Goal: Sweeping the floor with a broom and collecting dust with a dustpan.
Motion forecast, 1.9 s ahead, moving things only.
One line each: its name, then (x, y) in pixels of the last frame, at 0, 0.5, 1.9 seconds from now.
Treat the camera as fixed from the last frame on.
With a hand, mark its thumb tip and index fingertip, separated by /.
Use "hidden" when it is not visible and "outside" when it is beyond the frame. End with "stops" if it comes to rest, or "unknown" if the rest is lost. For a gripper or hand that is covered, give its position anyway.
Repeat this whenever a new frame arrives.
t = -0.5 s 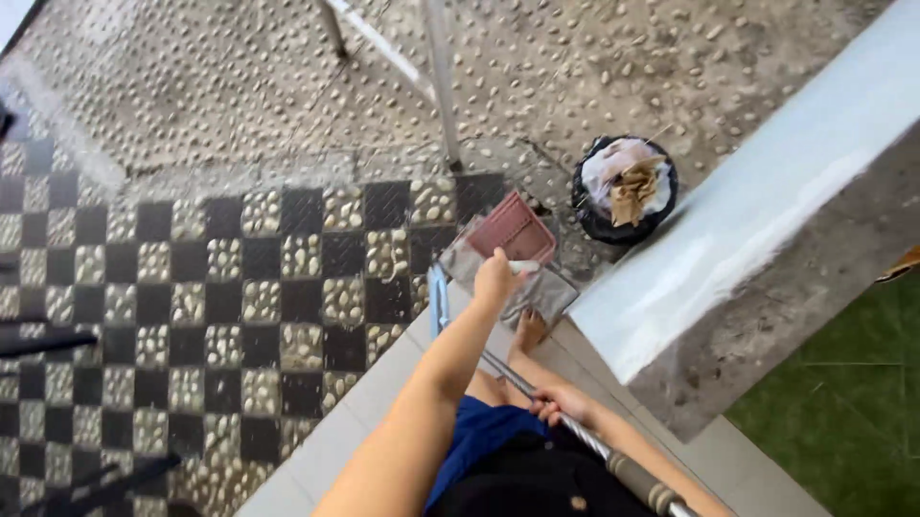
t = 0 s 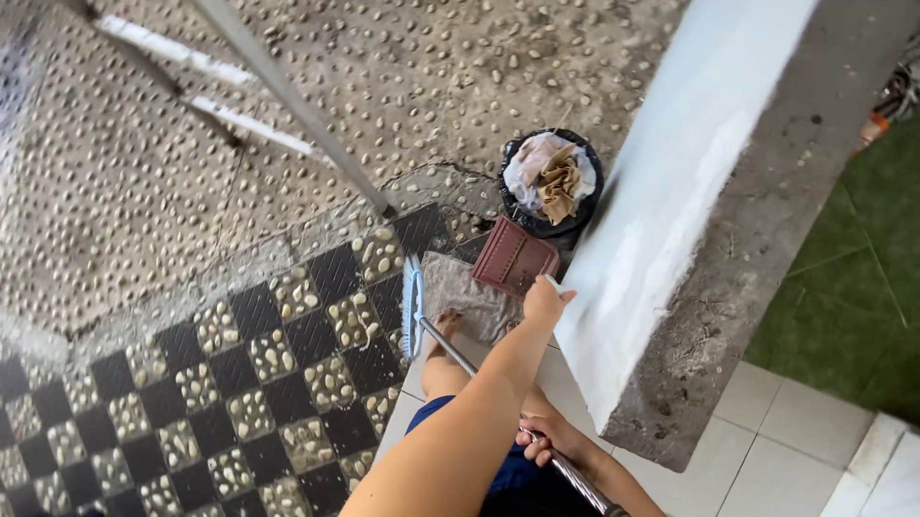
blue broom with metal handle: (463, 360) (540, 403) hidden
left hand: (575, 292)/(544, 283) (529, 350)/(535, 354) outside
right hand: (521, 420)/(519, 422) (510, 349)/(509, 360) unknown

